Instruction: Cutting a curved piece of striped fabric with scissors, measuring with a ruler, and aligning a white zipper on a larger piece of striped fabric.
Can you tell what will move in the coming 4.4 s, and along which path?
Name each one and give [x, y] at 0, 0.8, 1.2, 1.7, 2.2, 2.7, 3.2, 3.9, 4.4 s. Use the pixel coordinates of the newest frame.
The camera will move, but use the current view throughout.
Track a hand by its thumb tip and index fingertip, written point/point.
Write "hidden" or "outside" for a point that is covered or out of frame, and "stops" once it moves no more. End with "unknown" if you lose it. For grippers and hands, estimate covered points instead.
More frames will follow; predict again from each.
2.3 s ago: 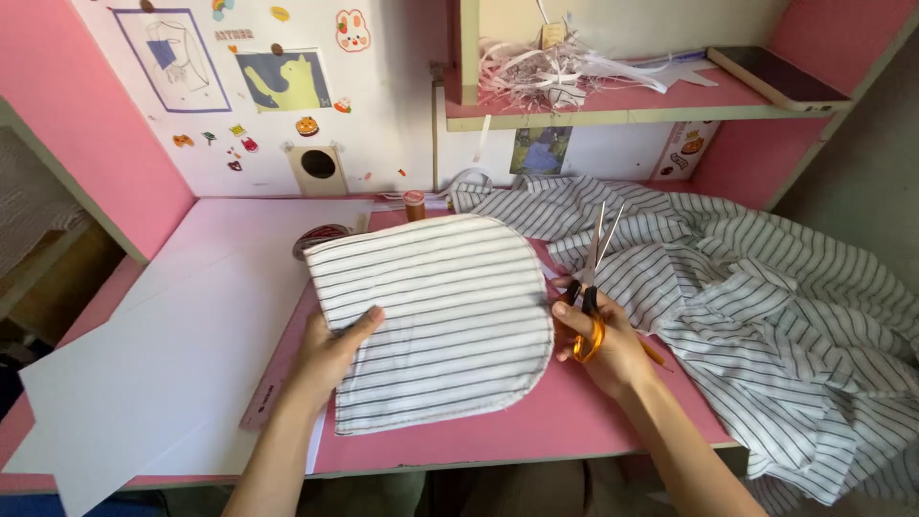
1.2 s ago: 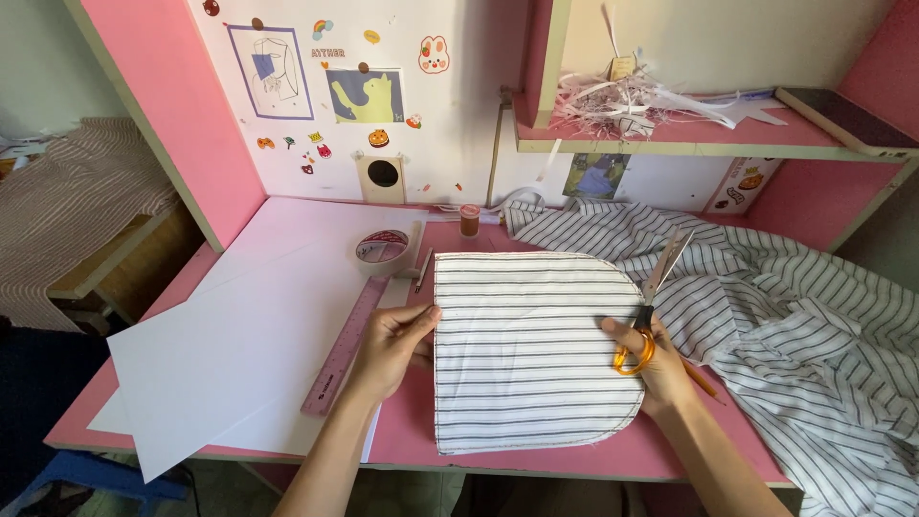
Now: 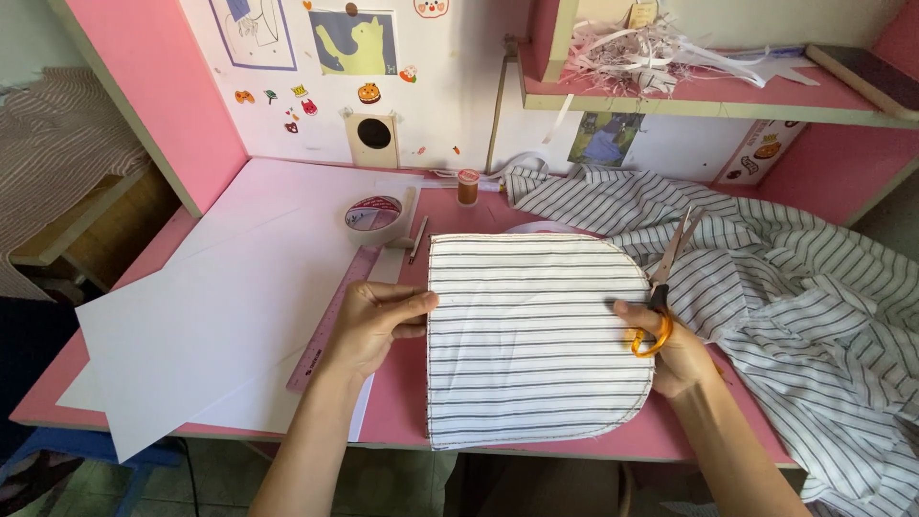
curved striped fabric piece: [536, 339] [545, 301] [537, 299] [514, 281] [482, 260] [492, 266] [492, 267] stops
orange-handled scissors: [659, 292] [676, 288] [663, 288] [683, 278] [623, 307] stops
left hand: [435, 300]/[433, 290] [485, 317]/[479, 295] [460, 307]/[463, 306] [474, 300]/[437, 301] [446, 290]/[434, 274] [450, 294]/[438, 282] [453, 283]/[443, 286] [451, 289]/[442, 296] [454, 286]/[444, 295]
right hand: [611, 302]/[601, 288] [614, 293]/[640, 268] [600, 294]/[619, 274] [651, 263]/[652, 254] [592, 325]/[589, 321] [604, 329]/[592, 298] [601, 332]/[590, 294] [605, 333]/[590, 302] [604, 329]/[591, 306]

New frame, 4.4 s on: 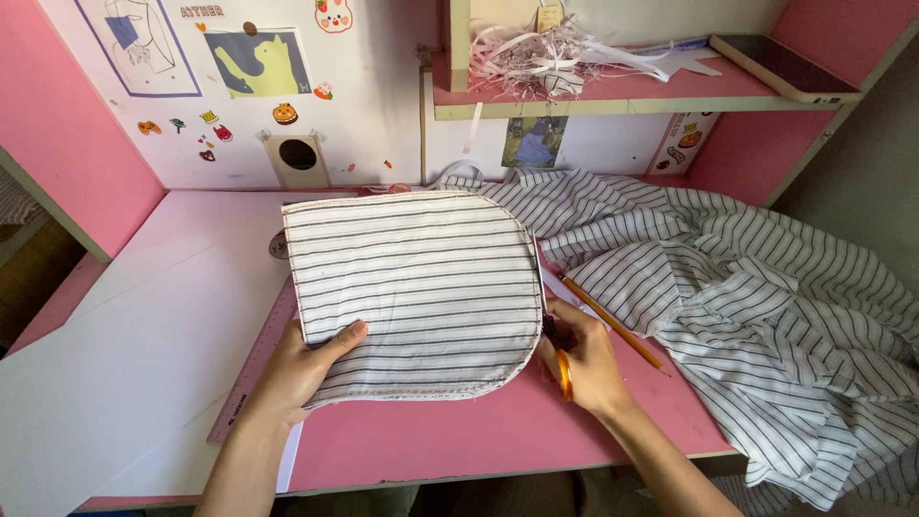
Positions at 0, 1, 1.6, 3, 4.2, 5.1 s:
curved striped fabric piece: [416, 296] [418, 299] [422, 303] [401, 307] [399, 310] [402, 316]
left hand: [372, 315]/[365, 324] [373, 314]/[363, 326] [372, 318]/[363, 330] [351, 319]/[349, 325] [347, 330]/[351, 310] [348, 326]/[349, 313]

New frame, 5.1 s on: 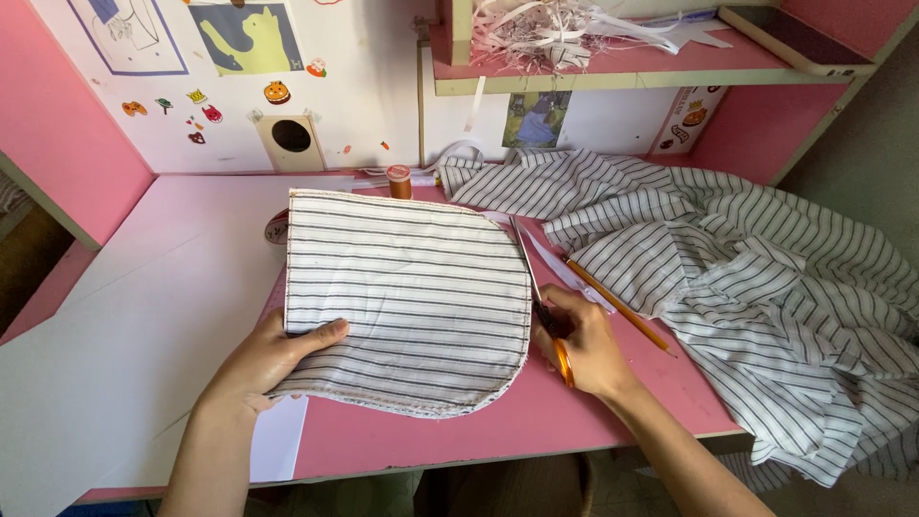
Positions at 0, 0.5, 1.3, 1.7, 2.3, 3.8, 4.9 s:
curved striped fabric piece: [405, 303] [400, 307] [372, 276] [392, 283] [451, 399] [437, 414] [429, 425]
orange-handled scissors: [540, 306] [537, 309] [561, 344] [559, 283] [582, 282] [585, 340] [587, 343]
left hand: [350, 315]/[350, 300] [342, 315]/[341, 304] [315, 312]/[305, 312] [342, 311]/[334, 286] [369, 379]/[371, 351] [402, 356]/[413, 327] [399, 360]/[415, 326]
right hand: [526, 326]/[514, 311] [530, 338]/[519, 321] [516, 319]/[542, 345] [510, 322]/[519, 294] [559, 344]/[559, 321] [584, 379]/[559, 362] [587, 378]/[567, 362]

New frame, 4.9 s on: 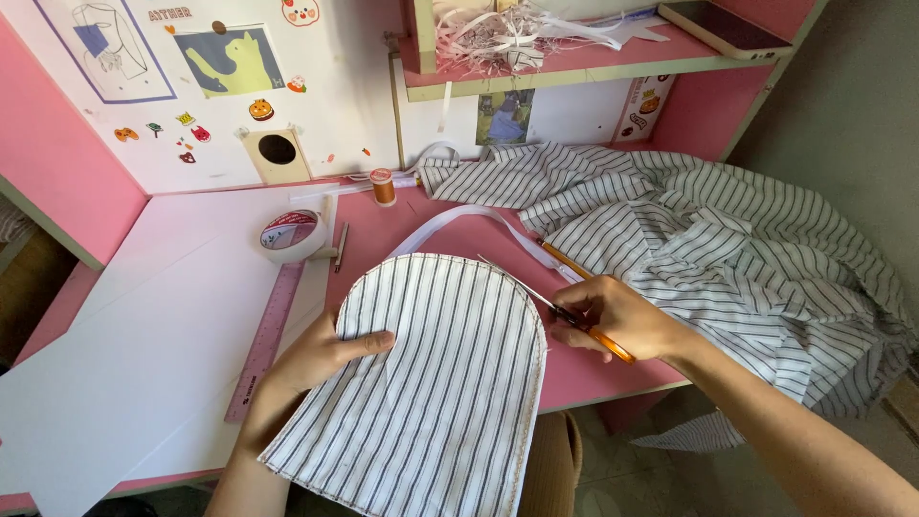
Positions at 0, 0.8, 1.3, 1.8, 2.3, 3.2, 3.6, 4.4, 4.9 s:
curved striped fabric piece: [424, 391] [419, 390] [414, 390] [411, 391] [412, 393] [412, 398] [409, 398] [410, 389] [407, 318]
orange-handled scissors: [557, 309] [548, 309] [549, 309] [551, 304] [541, 307] [534, 303] [531, 302] [545, 283] [538, 241]
left hand: [392, 336]/[405, 306] [387, 336]/[401, 308] [385, 336]/[400, 306] [384, 337]/[399, 306] [384, 342]/[398, 309] [384, 346]/[401, 319] [379, 345]/[395, 318] [379, 341]/[392, 311] [354, 300]/[345, 280]
right hand: [560, 339]/[542, 327] [549, 336]/[527, 325] [556, 335]/[530, 313] [554, 327]/[537, 310] [533, 328]/[527, 321] [531, 327]/[520, 314] [530, 327]/[519, 311] [525, 305]/[527, 295] [498, 273]/[501, 240]

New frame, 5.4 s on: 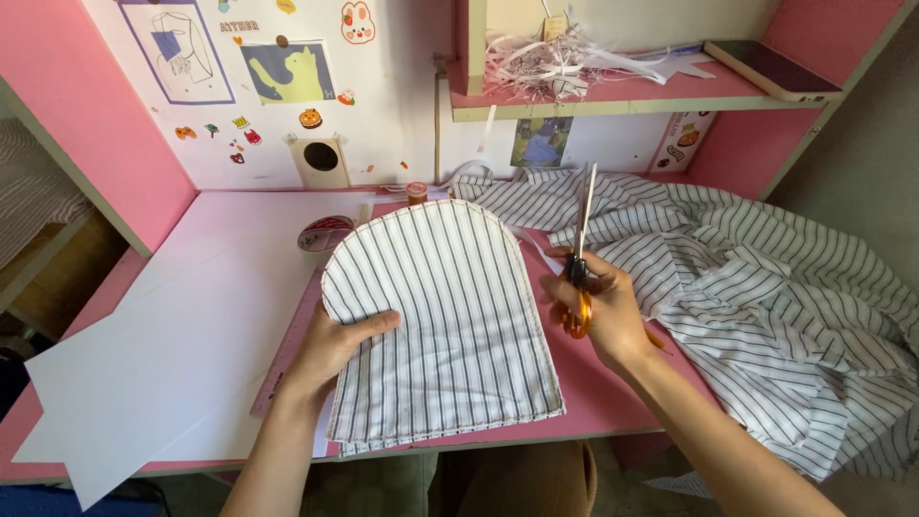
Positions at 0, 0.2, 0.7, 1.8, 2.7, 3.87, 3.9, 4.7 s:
curved striped fabric piece: [438, 325] [431, 314] [430, 319] [436, 325] [439, 334] [436, 343] [436, 342] [436, 352]
orange-handled scissors: [577, 261] [548, 313] [553, 344] [552, 345] [551, 341] [552, 329] stops
left hand: [406, 323]/[393, 283] [395, 320]/[381, 277] [395, 329]/[375, 274] [405, 330]/[387, 283] [401, 338]/[396, 302] [403, 339]/[400, 313] [404, 341]/[401, 316] [399, 345]/[401, 322]
right hand: [541, 283]/[547, 260] [538, 340]/[529, 320] [518, 351]/[512, 332] [506, 339]/[511, 331] [509, 344]/[511, 329] [528, 347]/[528, 332] [526, 345]/[526, 330] [537, 346]/[533, 336]

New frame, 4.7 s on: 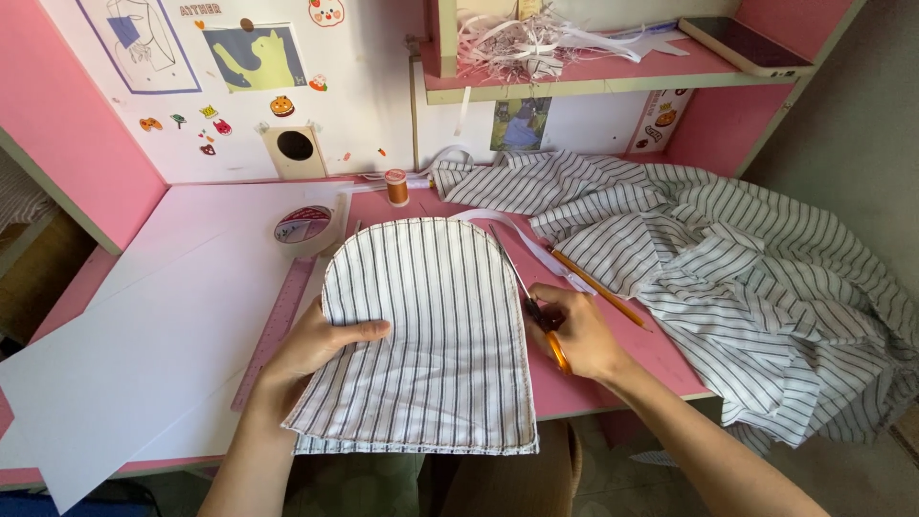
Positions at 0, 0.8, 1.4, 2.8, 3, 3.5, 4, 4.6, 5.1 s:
curved striped fabric piece: [421, 339] [410, 304] [261, 297] [261, 324] stops
orange-handled scissors: [533, 307] [548, 298] [604, 306] [653, 275] [657, 272] [654, 269] [673, 264] [532, 271] [539, 283]
small bunch of thread trimmings: hidden hidden [482, 315] [500, 289] [516, 270] hidden hidden hidden hidden
left hand: [383, 334]/[384, 311] [384, 307]/[367, 282] [198, 267]/[157, 250] [497, 292]/[499, 287] [516, 262]/[508, 278] [502, 17]/outside [306, 218]/[287, 189] [437, 280]/[439, 274] [514, 210]/[510, 212]
right hand: [522, 329]/[517, 319] [528, 312]/[528, 301] [581, 331]/[611, 296] [636, 286]/[660, 281] [640, 284]/[660, 276] [630, 283]/[661, 276] [645, 283]/[683, 285] [535, 299]/[545, 285] [577, 278]/[580, 278]

